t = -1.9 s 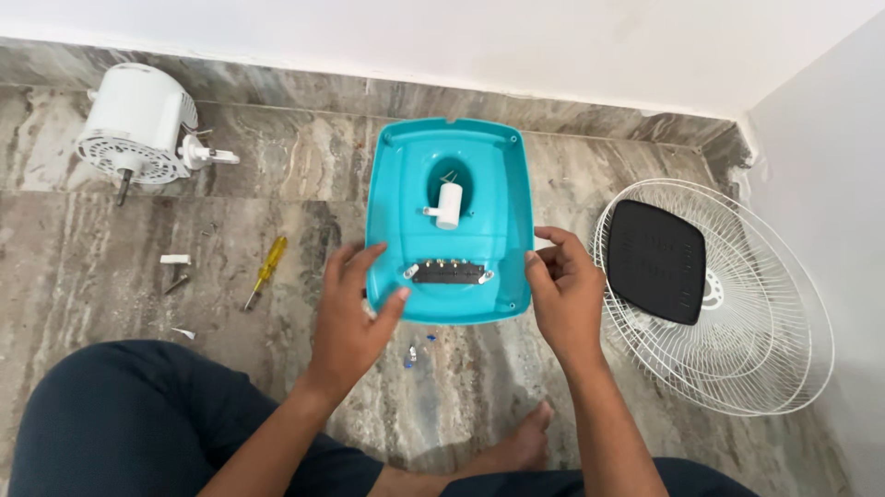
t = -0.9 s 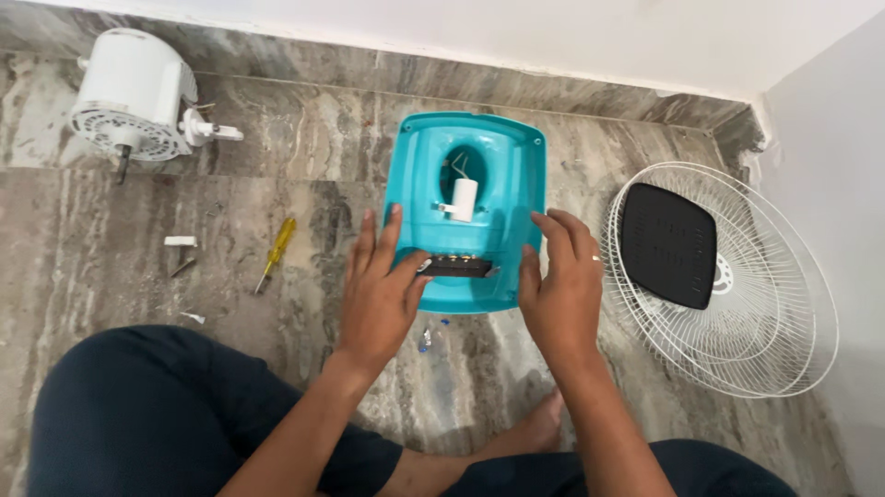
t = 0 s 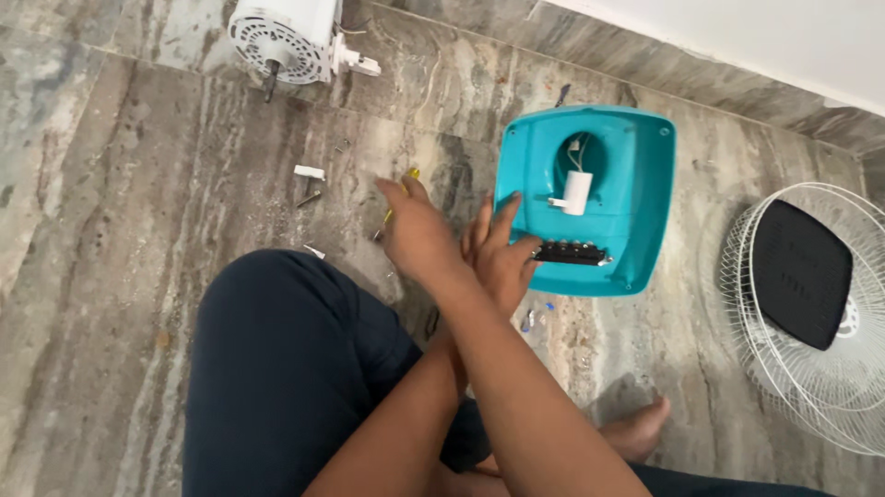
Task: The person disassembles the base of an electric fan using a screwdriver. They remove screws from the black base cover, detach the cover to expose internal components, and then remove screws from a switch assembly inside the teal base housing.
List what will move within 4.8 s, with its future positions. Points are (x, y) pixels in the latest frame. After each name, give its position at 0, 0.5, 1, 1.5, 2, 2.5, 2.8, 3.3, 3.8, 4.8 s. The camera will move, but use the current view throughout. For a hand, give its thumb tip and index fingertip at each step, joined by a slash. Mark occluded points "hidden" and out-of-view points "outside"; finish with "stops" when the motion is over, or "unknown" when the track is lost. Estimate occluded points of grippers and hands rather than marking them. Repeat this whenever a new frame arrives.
teal fan base housing: (582, 202) (596, 211) (616, 195) (647, 206) (668, 238) (646, 239) (668, 240) (686, 176) (671, 164) (675, 173)
yellow-handled screwdriver: (397, 203) (418, 208) (538, 312) (785, 272) (721, 205) (757, 207) (756, 194) (730, 186) (719, 190) (701, 197)
left hand: (534, 263)/(539, 246) (536, 268)/(540, 255) (562, 262)/(559, 241) (604, 278)/(606, 250) (632, 303)/(629, 273) (621, 284)/(611, 253) (634, 280)/(626, 250) (649, 241)/(646, 211) (645, 233)/(642, 209) (633, 244)/(637, 213)
right hand: (389, 226)/(377, 179) (391, 236)/(391, 236) (534, 239)/(540, 201) (738, 271)/(715, 254) (684, 237)/(768, 177) (704, 246)/outside (722, 218)/outside (694, 201)/(831, 152) (677, 204)/(823, 155) (671, 222)/(781, 164)

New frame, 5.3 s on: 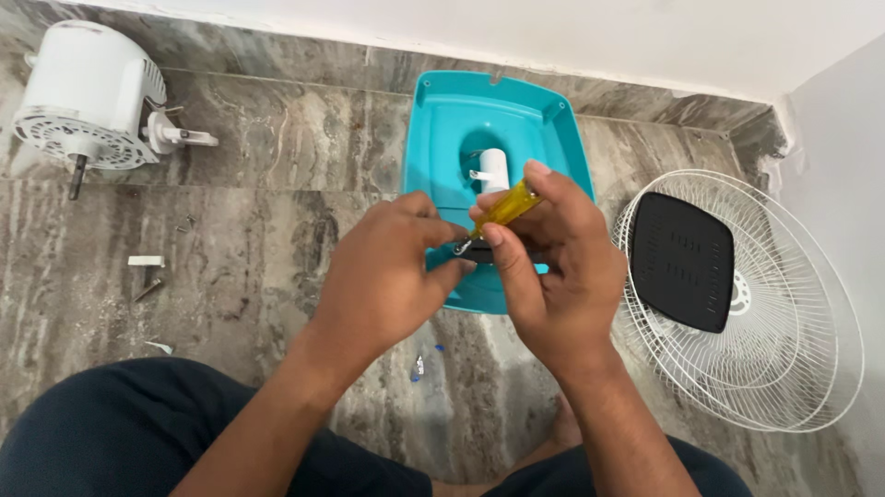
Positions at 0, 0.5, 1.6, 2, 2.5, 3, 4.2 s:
teal fan base housing: (489, 191) (487, 195) (492, 197) (490, 195) (464, 200) (464, 204) (468, 197)
yellow-handled screwdriver: (502, 214) (518, 219) (513, 209) (514, 214) (514, 222) (512, 227) (490, 231)
left hand: (466, 271)/(462, 238) (463, 274)/(457, 242) (468, 278)/(464, 251) (466, 277)/(463, 248) (456, 280)/(448, 252) stops
right hand: (491, 230)/(538, 172) (499, 227)/(559, 155) (489, 219)/(535, 146) (504, 224)/(550, 147) (505, 243)/(555, 177) (509, 242)/(554, 177) (490, 240)/(520, 178)

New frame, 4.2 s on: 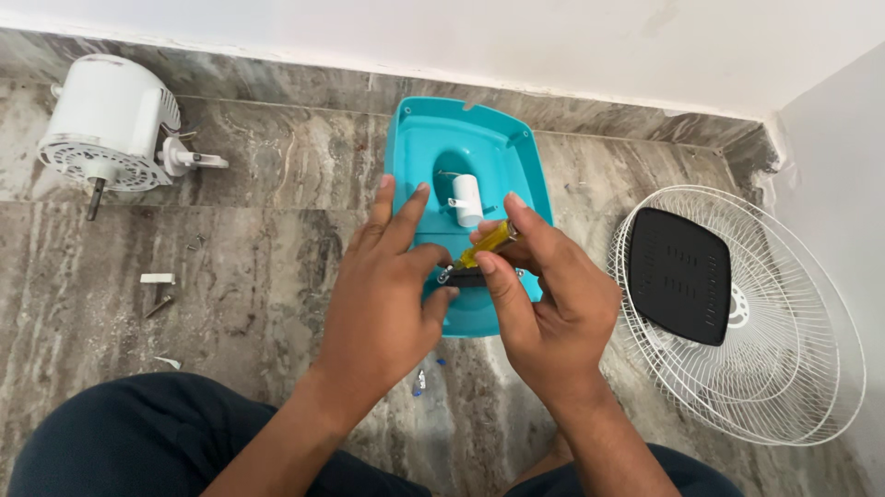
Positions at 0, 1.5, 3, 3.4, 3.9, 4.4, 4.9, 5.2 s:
left hand: (448, 292)/(441, 270) (440, 286)/(433, 258) (439, 286)/(436, 261) (440, 285)/(435, 260) (439, 284)/(434, 260) (436, 278)/(429, 253) (439, 287)/(434, 258) (439, 288)/(434, 262)
right hand: (483, 255)/(509, 198) (489, 253)/(504, 202) (489, 256)/(494, 211) (486, 257)/(503, 212) (488, 255)/(489, 219) (481, 267)/(499, 230) (488, 257)/(494, 214) (480, 261)/(503, 222)

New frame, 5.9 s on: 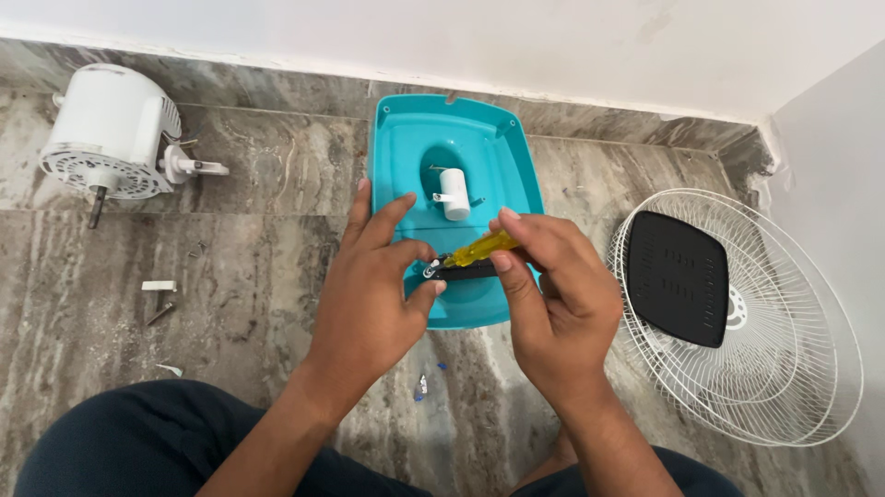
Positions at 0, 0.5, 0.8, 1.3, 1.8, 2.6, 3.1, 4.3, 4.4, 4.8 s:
right hand: (494, 256)/(502, 217) (488, 262)/(507, 225) (483, 268)/(508, 230) (478, 275)/(510, 241) (498, 255)/(508, 201) (482, 273)/(499, 227) (494, 265)/(504, 223) (500, 261)/(514, 219) (503, 261)/(511, 223) (499, 263)/(509, 229)

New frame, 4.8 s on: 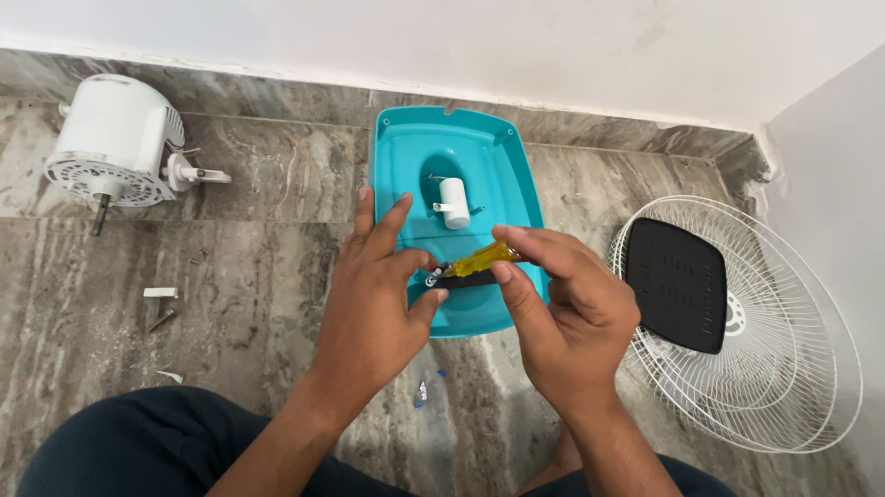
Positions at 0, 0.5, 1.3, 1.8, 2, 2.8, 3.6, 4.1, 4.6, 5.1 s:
teal fan base housing: (456, 221) (456, 221) (455, 221) (454, 220) (450, 215) (463, 241) (467, 243) stops
left hand: (441, 298)/(432, 276) (441, 298)/(433, 275) (441, 297)/(433, 276) (438, 294)/(431, 273) (436, 290)/(427, 267) (449, 313)/(440, 281) (443, 313)/(441, 284) (447, 313)/(442, 285) stops
right hand: (499, 270)/(509, 237) (490, 278)/(505, 242) (504, 271)/(515, 236) (500, 270)/(510, 235) (488, 283)/(511, 246) (510, 273)/(548, 225) (488, 285)/(532, 229) (481, 286)/(529, 226) (482, 285)/(528, 226) (477, 282)/(531, 217)

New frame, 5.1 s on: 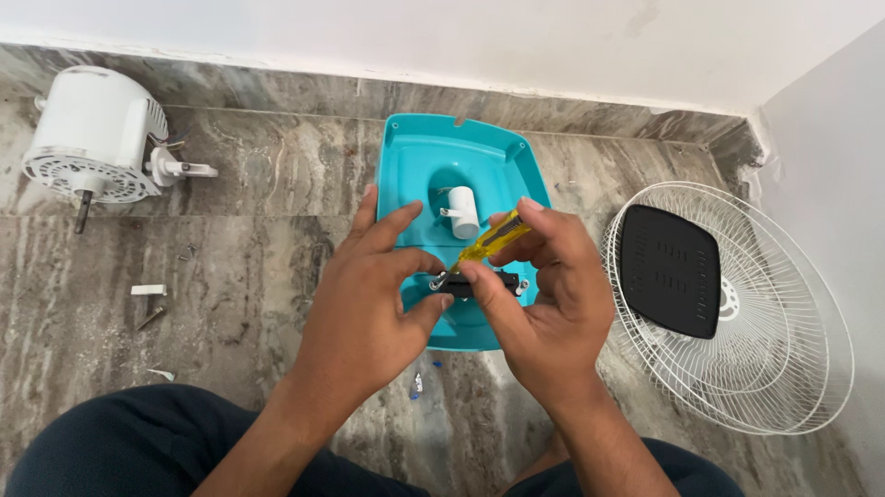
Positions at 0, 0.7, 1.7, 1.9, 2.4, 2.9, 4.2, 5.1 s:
right hand: (470, 272)/(524, 203) (481, 273)/(532, 217) (479, 272)/(527, 213) (485, 271)/(526, 214) (481, 270)/(528, 218) (481, 269)/(522, 212) (491, 272)/(530, 218) (500, 271)/(528, 216)

